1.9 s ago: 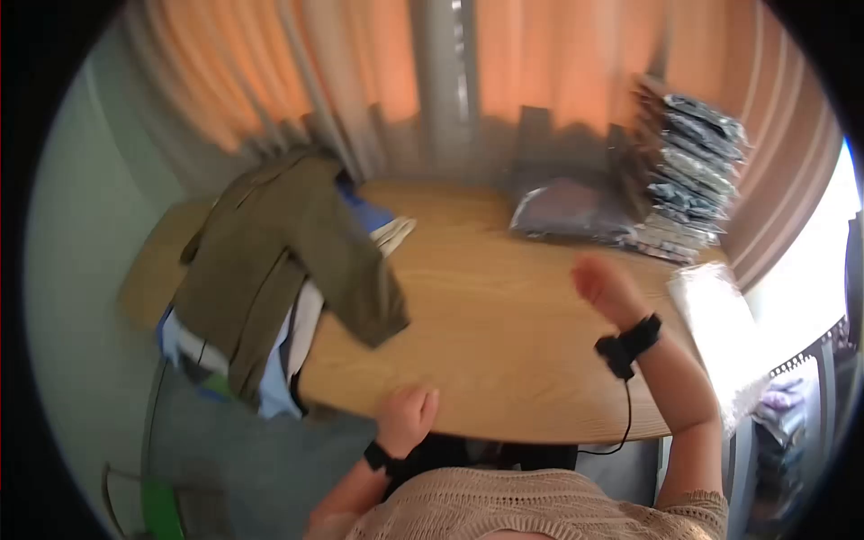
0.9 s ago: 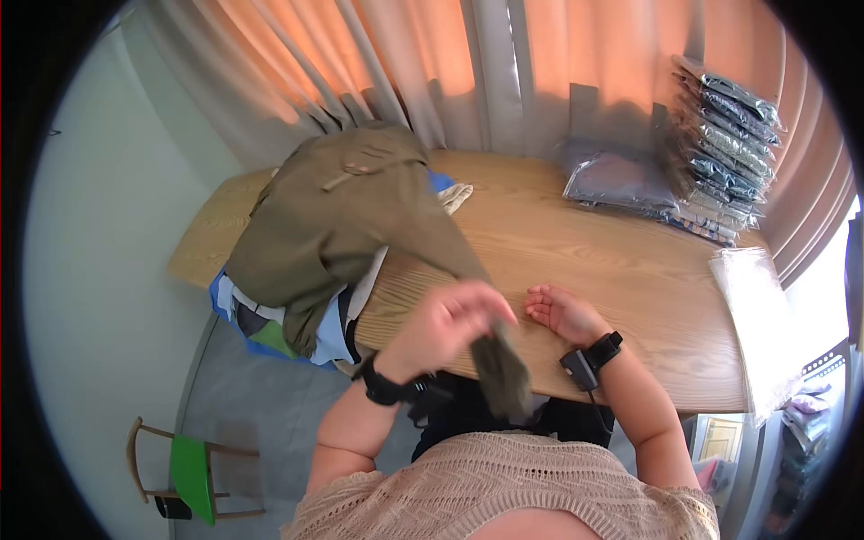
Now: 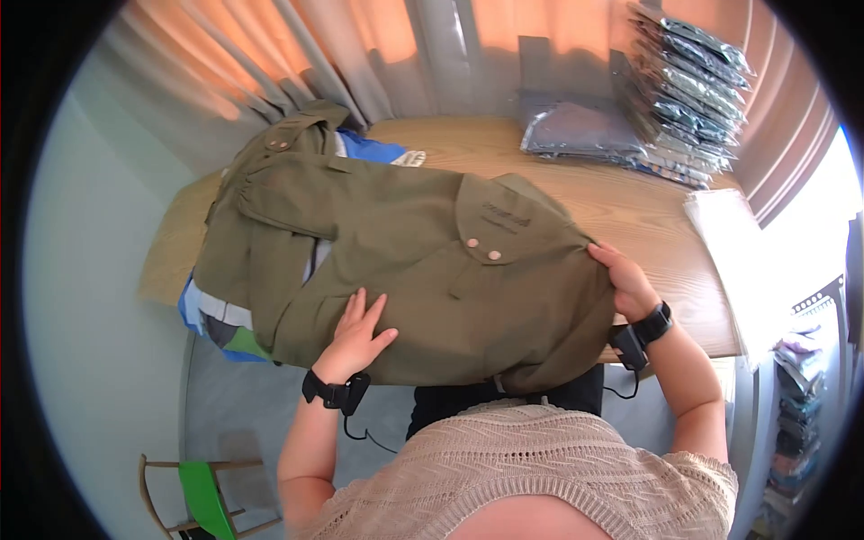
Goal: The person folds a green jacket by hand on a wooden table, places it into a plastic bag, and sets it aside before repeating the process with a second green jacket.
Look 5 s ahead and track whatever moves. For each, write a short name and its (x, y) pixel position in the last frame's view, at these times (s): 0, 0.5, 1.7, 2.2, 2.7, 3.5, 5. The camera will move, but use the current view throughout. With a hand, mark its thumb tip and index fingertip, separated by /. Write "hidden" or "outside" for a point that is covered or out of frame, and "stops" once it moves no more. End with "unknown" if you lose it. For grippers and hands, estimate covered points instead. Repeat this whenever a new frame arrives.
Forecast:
olive green jacket: (432, 277) (539, 275) (534, 243) (538, 234) (541, 246) (566, 261) (550, 265)
left hand: (393, 334)/(381, 297) (496, 288)/(504, 252) (390, 225)/(391, 206) (447, 176)/(450, 149) (413, 329)/(422, 300) (394, 315)/(399, 313) (406, 318)/(414, 294)
right hand: (592, 245)/(577, 246) (684, 308)/(686, 291) (578, 78)/(569, 67) (604, 105)/(605, 92) (645, 374)/(644, 373) (710, 375)/(695, 356) (661, 338)/(670, 341)

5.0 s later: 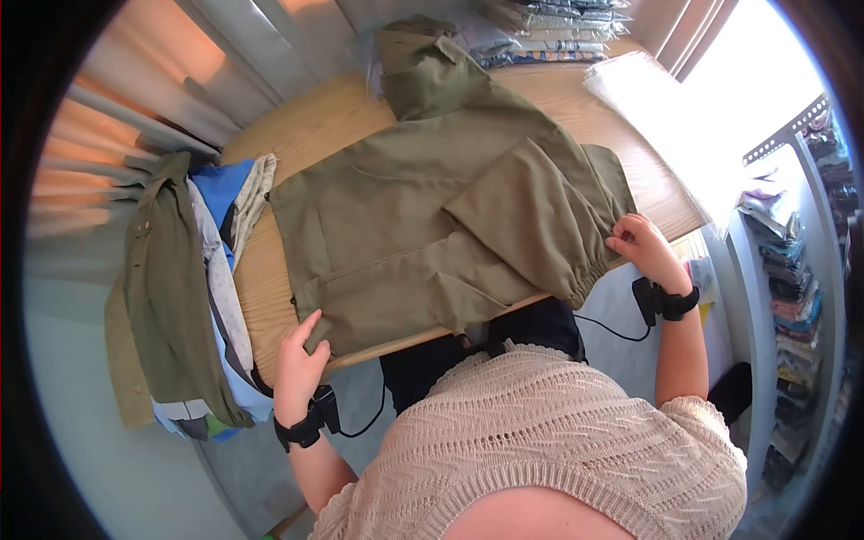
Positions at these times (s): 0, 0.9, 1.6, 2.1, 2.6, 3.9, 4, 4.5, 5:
olive green jacket: (439, 223) (512, 192) (512, 205) (489, 212) (472, 222) (434, 210) (426, 209) (419, 213) (429, 252)
left hand: (323, 342)/(319, 313) (507, 221)/(531, 207) (427, 129)/(392, 99) (459, 151)/(462, 133) (274, 257)/(282, 245) (276, 200)/(277, 174) (289, 195)/(286, 171) (280, 197)/(289, 178) (283, 283)/(295, 264)
right hand: (609, 244)/(621, 243) (632, 224)/(616, 227) (627, 232)/(618, 228) (615, 246)/(620, 231) (617, 248)/(618, 227) (473, 77)/(484, 69) (458, 86)/(473, 88) (464, 71)/(461, 66) (519, 171)/(529, 171)

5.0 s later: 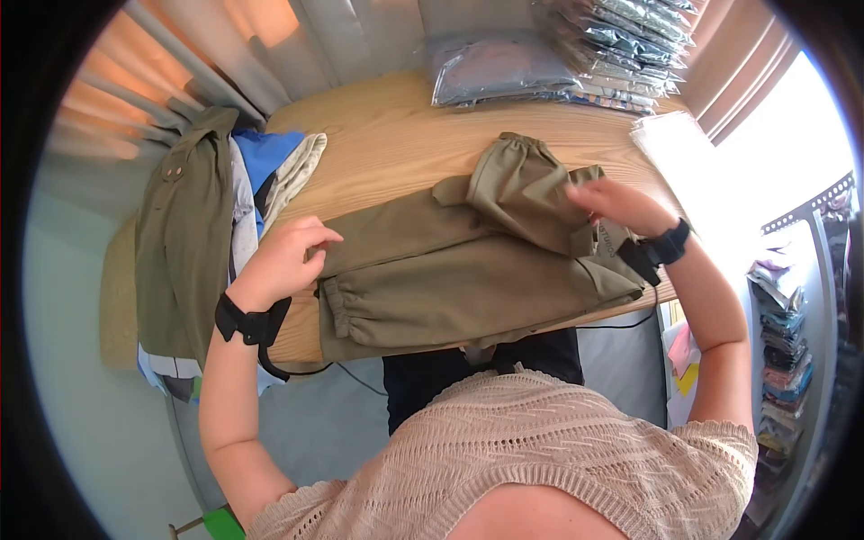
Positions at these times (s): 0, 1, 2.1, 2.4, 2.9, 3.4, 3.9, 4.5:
olive green jacket: (473, 263) (528, 239) (500, 258) (491, 258) (487, 259) (473, 270) (469, 264) (484, 262)
left hand: (320, 263)/(336, 247) (488, 316)/(519, 304) (339, 240)/(326, 211) (337, 244)/(323, 211) (331, 243)/(322, 226) (325, 243)/(326, 260) (330, 258)/(331, 258) (332, 270)/(338, 257)
right hand: (568, 206)/(573, 207) (609, 185)/(591, 167) (600, 180)/(591, 173) (596, 176)/(593, 175) (595, 176)/(592, 173) (456, 259)/(446, 214) (435, 315)/(427, 263) (438, 333)/(437, 281)

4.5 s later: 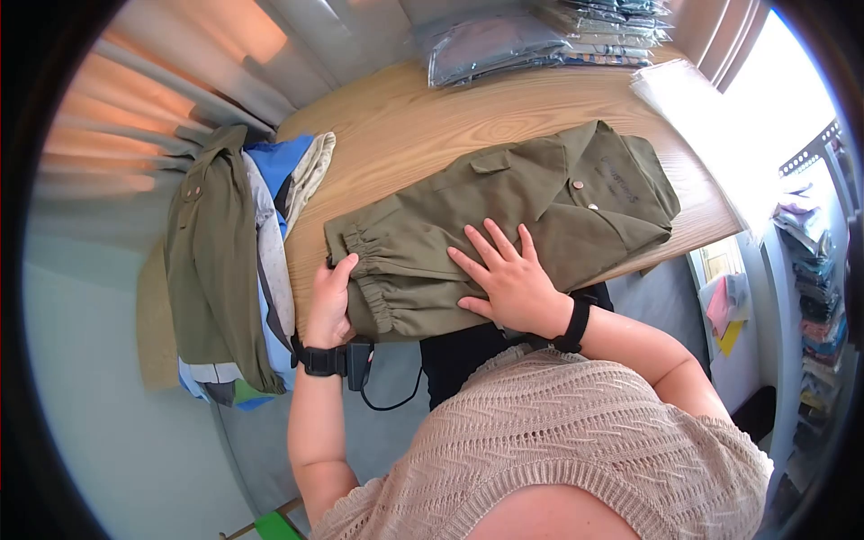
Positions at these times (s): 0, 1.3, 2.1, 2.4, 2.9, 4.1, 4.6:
olive green jacket: (499, 227) (543, 214) (545, 216) (547, 217) (537, 208) (557, 202) (547, 207)
left hand: (353, 254)/(358, 242) (446, 244)/(434, 230) (493, 233)/(482, 229) (492, 233)/(486, 233) (486, 182)/(503, 181) (597, 239)/(595, 188) (572, 207)/(572, 162)
right hand: (463, 302)/(456, 250) (557, 222)/(545, 216) (574, 231)/(579, 189) (578, 235)/(575, 186) (558, 246)/(539, 214) (614, 325)/(596, 300) (610, 233)/(610, 197)

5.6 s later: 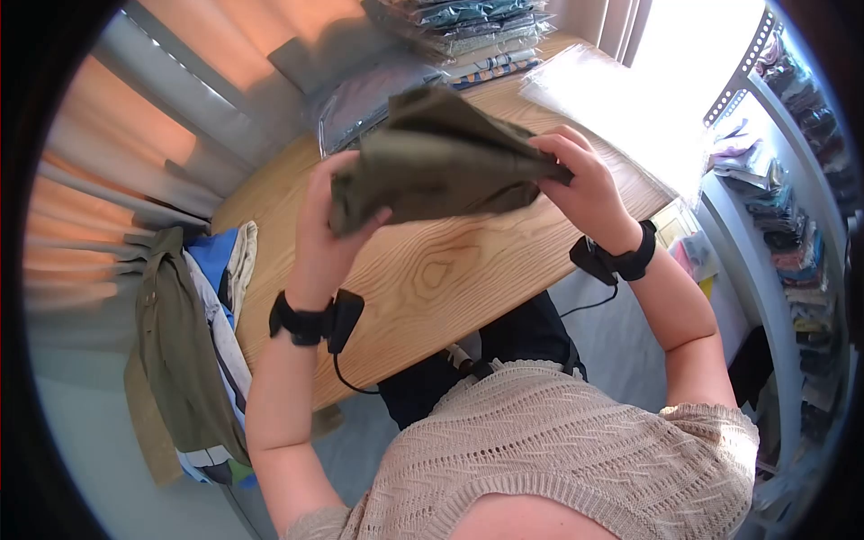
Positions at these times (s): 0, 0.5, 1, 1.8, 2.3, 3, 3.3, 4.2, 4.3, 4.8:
olive green jacket: (439, 162) (445, 226) (444, 225) (420, 247) (435, 247) (478, 201) stops
clear plastic bag: hidden hidden hidden hidden hidden (611, 103) (612, 105) (474, 171) (420, 203) (357, 284)
left hand: (381, 208)/(360, 170) (453, 319)/(446, 253) (445, 256)/(445, 232) (485, 348)/(485, 282) (372, 319)/(371, 304) unknown
right hand: (542, 183)/(528, 150) (535, 251)/(538, 239) (500, 257)/(498, 263) (487, 241)/(473, 239) (488, 225)/(479, 227) (637, 154)/(646, 143) (644, 153)/(646, 153) (451, 255)/(447, 253) (387, 306)/(385, 301) (405, 286)/(399, 263)

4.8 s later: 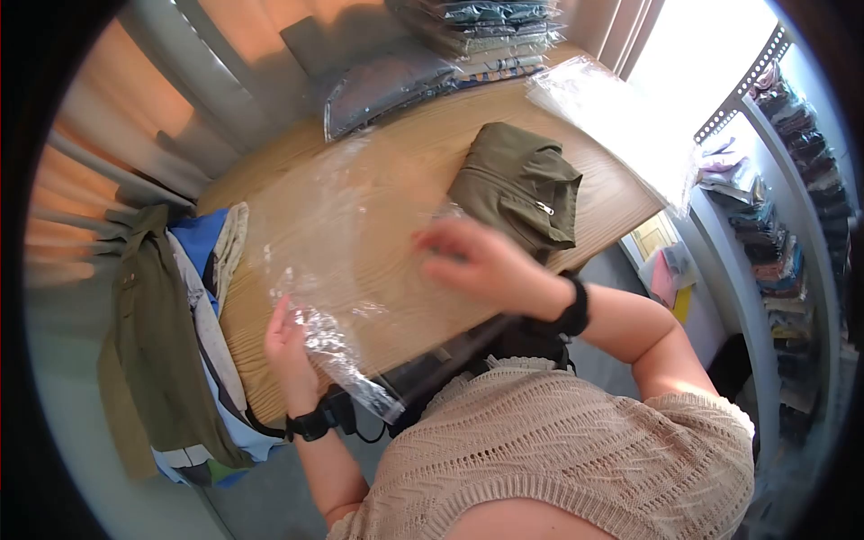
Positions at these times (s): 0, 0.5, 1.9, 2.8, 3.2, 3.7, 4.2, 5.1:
olive green jacket: (516, 189) (504, 203) (488, 324) (413, 285) (399, 285) (389, 284) (363, 302) (315, 299)
clear plastic bag: (365, 270) (352, 286) (315, 288) (296, 272) (294, 278) (292, 278) (288, 284) (272, 276)
left hand: (306, 326)/(289, 295) (280, 329)/(265, 307) (359, 358)/(344, 319) (355, 353)/(350, 305) (350, 354)/(350, 307) (329, 363)/(307, 345) (340, 371)/(339, 387) (423, 336)/(393, 326)
right hand: (429, 269)/(421, 246) (554, 190)/(541, 196) (536, 278)/(515, 294) (455, 256)/(441, 262) (444, 259)/(422, 264) (434, 260)/(418, 267) (407, 280)/(398, 274) (354, 283)/(342, 290)

